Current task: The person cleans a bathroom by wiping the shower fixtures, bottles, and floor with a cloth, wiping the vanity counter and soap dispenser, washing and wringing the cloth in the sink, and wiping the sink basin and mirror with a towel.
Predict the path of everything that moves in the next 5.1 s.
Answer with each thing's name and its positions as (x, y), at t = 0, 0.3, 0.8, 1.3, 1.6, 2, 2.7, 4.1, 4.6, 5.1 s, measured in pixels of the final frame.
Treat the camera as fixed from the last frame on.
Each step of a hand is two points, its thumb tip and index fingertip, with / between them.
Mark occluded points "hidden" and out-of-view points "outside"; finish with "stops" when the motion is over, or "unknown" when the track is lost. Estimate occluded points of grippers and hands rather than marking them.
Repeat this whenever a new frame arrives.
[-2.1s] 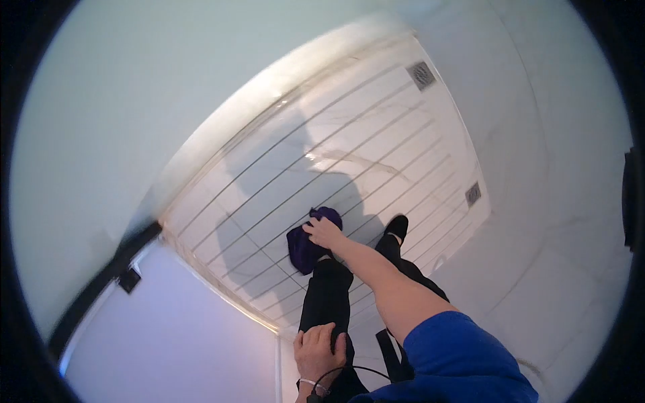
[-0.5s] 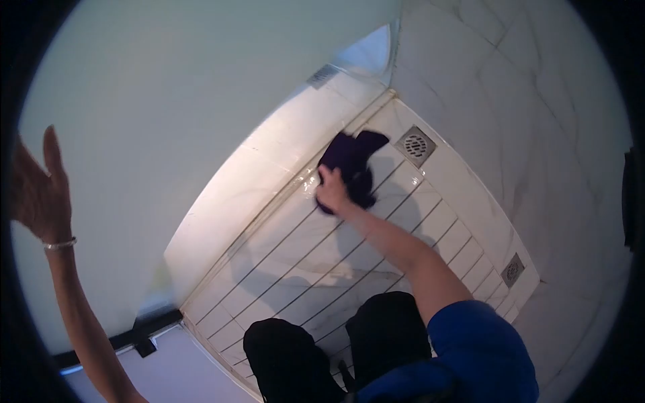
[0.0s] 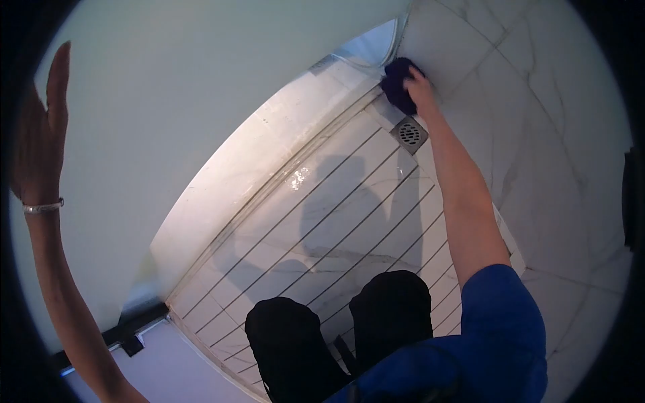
purple cloth: (400, 84) (402, 157) (193, 230) (124, 373) outside hidden hidden hidden hidden hidden
right hand: (401, 87)/(402, 72) (378, 166)/(379, 153) (186, 199)/(185, 200) (106, 366)/(115, 358) unknown

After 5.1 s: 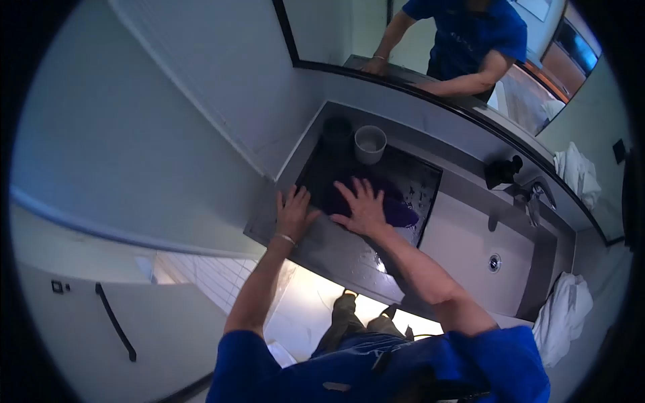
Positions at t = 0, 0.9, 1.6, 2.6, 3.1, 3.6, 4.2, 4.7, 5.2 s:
purple cloth: (371, 203) (399, 196) (356, 119) (465, 169) (365, 164) (425, 204) (488, 230) (332, 229) (437, 203)
black rectangular tray: (369, 186) (365, 185) (362, 208) (376, 209) (376, 209) (364, 209) (368, 203) (353, 157) (353, 177)
dark teal cup: (338, 135) (338, 135) (338, 135) (344, 158) (328, 194) (328, 194) (314, 174) (273, 132) (286, 157)
white cup: (370, 144) (370, 144) (370, 144) (376, 172) (360, 213) (360, 213) (347, 196) (316, 151) (324, 177)
left hand: (317, 212)/(308, 193) (356, 225)/(350, 214) (354, 256)/(348, 250) (366, 189)/(366, 177) (315, 192)/(309, 179) (311, 187)/(304, 188) (301, 175)/(300, 166) (263, 144)/(264, 139) (270, 164)/(270, 159)
right hand: (333, 213)/(339, 175) (393, 215)/(400, 182) (347, 134)/(341, 107) (465, 178)/(469, 151) (355, 184)/(333, 162) (431, 218)/(432, 194) (493, 230)/(493, 216) (339, 248)/(329, 224) (408, 177)/(415, 164)

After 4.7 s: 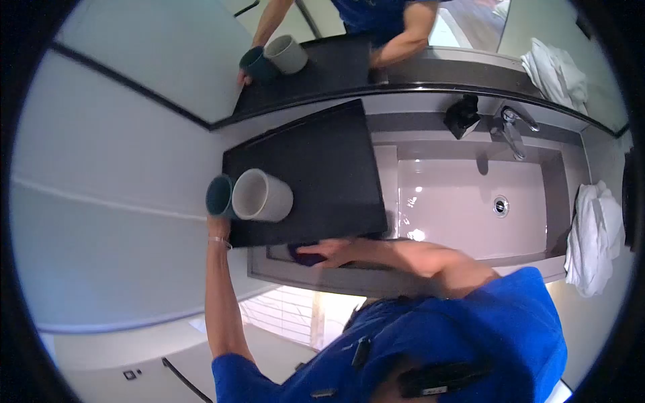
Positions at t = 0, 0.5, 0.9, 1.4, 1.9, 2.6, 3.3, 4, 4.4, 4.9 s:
purple cloth: (307, 253) (405, 181) (416, 241) (384, 130) (426, 139) (504, 164) (474, 131) (549, 243) (584, 203) (574, 150)
black rectangular tray: (304, 176) (316, 191) (333, 190) stops
dark teal cup: (222, 195) (245, 208) (275, 195) (282, 197) stops
white cup: (261, 195) (283, 210) (309, 202) (315, 206) stops
black soap dispenser: (462, 118) (462, 118) (462, 118) (462, 118) (462, 118) (454, 129) (416, 171) (538, 234) (568, 188) (557, 170)
left hand: (226, 203)/(227, 196) (243, 213)/(241, 208) (268, 197)/(264, 193) (269, 202)/(266, 200) (261, 183)/(254, 186) (463, 148)/(446, 119) (430, 187)/(415, 165) (530, 256)/(544, 206) (577, 207)/(567, 179) (561, 190)/(546, 147)
right hand: (318, 268)/(304, 249) (364, 170)/(366, 153) (421, 251)/(415, 230) (380, 154)/(367, 129) (427, 155)/(428, 128) (500, 179)/(513, 160) (472, 143)/(478, 120) (563, 239)/(551, 219) (592, 200)/(592, 192) (568, 138)/(581, 133)

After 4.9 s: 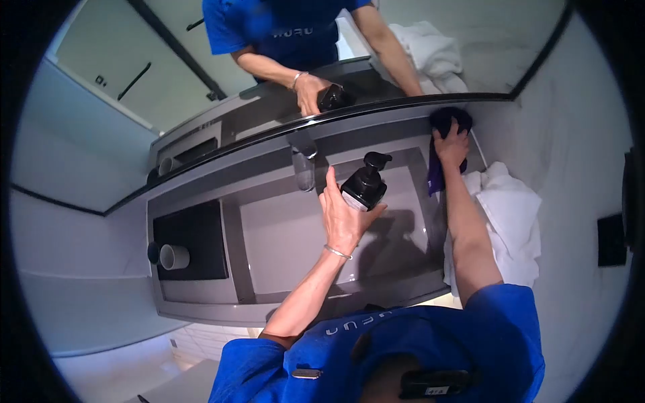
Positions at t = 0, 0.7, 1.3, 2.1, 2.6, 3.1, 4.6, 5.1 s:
purple cloth: (446, 141) (415, 139) (436, 152) (430, 148) (361, 153) (376, 171) (312, 262) (344, 257)
black soap dispenser: (365, 185) (346, 137) (355, 128) (354, 140) (360, 170) (358, 165) (346, 132) (346, 132)
left hand: (380, 207)/(328, 168) (370, 142)/(326, 141) (368, 136)/(330, 128) (359, 147)/(335, 133) (355, 170)/(345, 154) (352, 168)/(342, 144) (287, 208)/(294, 213) (319, 228)/(319, 233)
right hand: (433, 130)/(455, 117) (417, 145)/(415, 124) (451, 146)/(462, 132) (430, 144)/(435, 116) (365, 157)/(351, 129) (345, 153)/(337, 155) (332, 223)/(320, 219) (355, 263)/(353, 245)

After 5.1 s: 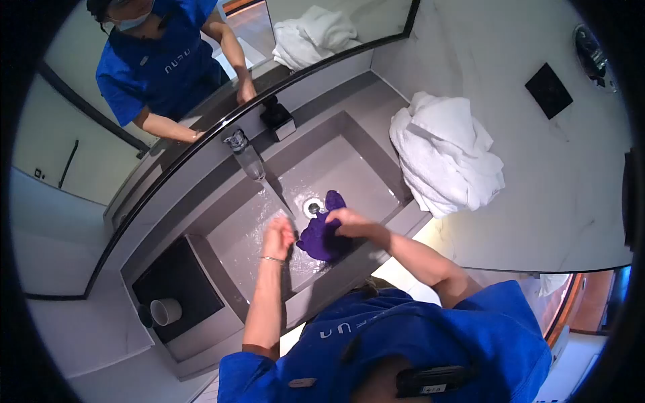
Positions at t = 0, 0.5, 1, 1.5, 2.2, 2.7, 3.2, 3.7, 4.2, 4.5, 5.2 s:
purple cloth: (322, 234) (324, 184) (312, 216) (325, 197) (298, 270) (253, 276) (228, 240) (294, 170) (314, 166) (307, 206) (287, 224)
left hand: (288, 217)/(290, 222) (287, 199)/(286, 205) (300, 230)/(291, 225) (326, 202)/(322, 206) (293, 288)/(291, 291) (251, 301)/(243, 299) (196, 239)/(193, 234) (279, 159)/(279, 158) (311, 183)/(301, 176) (282, 219)/(279, 218) (269, 218)/(280, 213)
right hand: (335, 233)/(326, 218) (338, 147)/(340, 140) (323, 217)/(320, 202) (346, 145)/(338, 144) (328, 268)/(332, 259) (253, 297)/(261, 293) (219, 236)/(224, 231) (309, 149)/(306, 146) (333, 143)/(330, 136) (317, 186)/(320, 183) (288, 243)/(276, 228)

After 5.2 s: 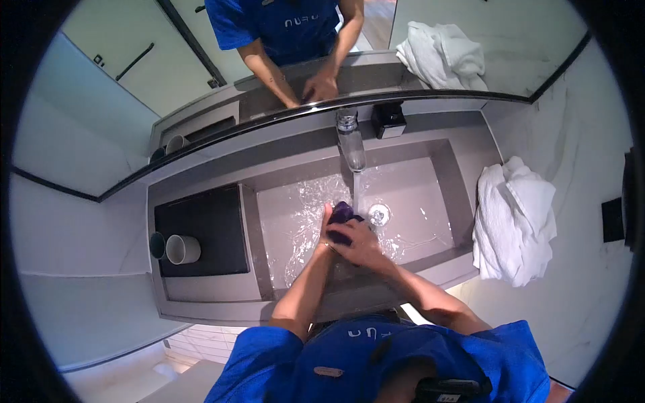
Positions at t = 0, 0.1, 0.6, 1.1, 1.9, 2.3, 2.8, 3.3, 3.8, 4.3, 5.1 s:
purple cloth: (343, 222) (346, 228) (352, 223) (360, 237) (360, 228) (363, 224) (346, 230) (338, 240) (359, 228) (360, 245) (382, 238)
left hand: (327, 207)/(340, 208) (334, 213)/(350, 214) (325, 217)/(309, 203) (353, 216)/(358, 216) (326, 251)/(322, 237) (315, 228)/(314, 223) (310, 227)/(310, 222) (241, 204)/(247, 199) (353, 254)/(354, 238) (329, 244)/(322, 233) (325, 209)/(347, 212)
right hand: (338, 242)/(334, 223) (325, 249)/(325, 234) (393, 215)/(405, 187) (363, 202)/(370, 199) (400, 249)/(398, 228) (422, 196)/(422, 195) (384, 220)/(385, 207) (437, 249)/(426, 232) (384, 234)/(379, 221) (337, 237)/(339, 226) (332, 236)/(332, 221)

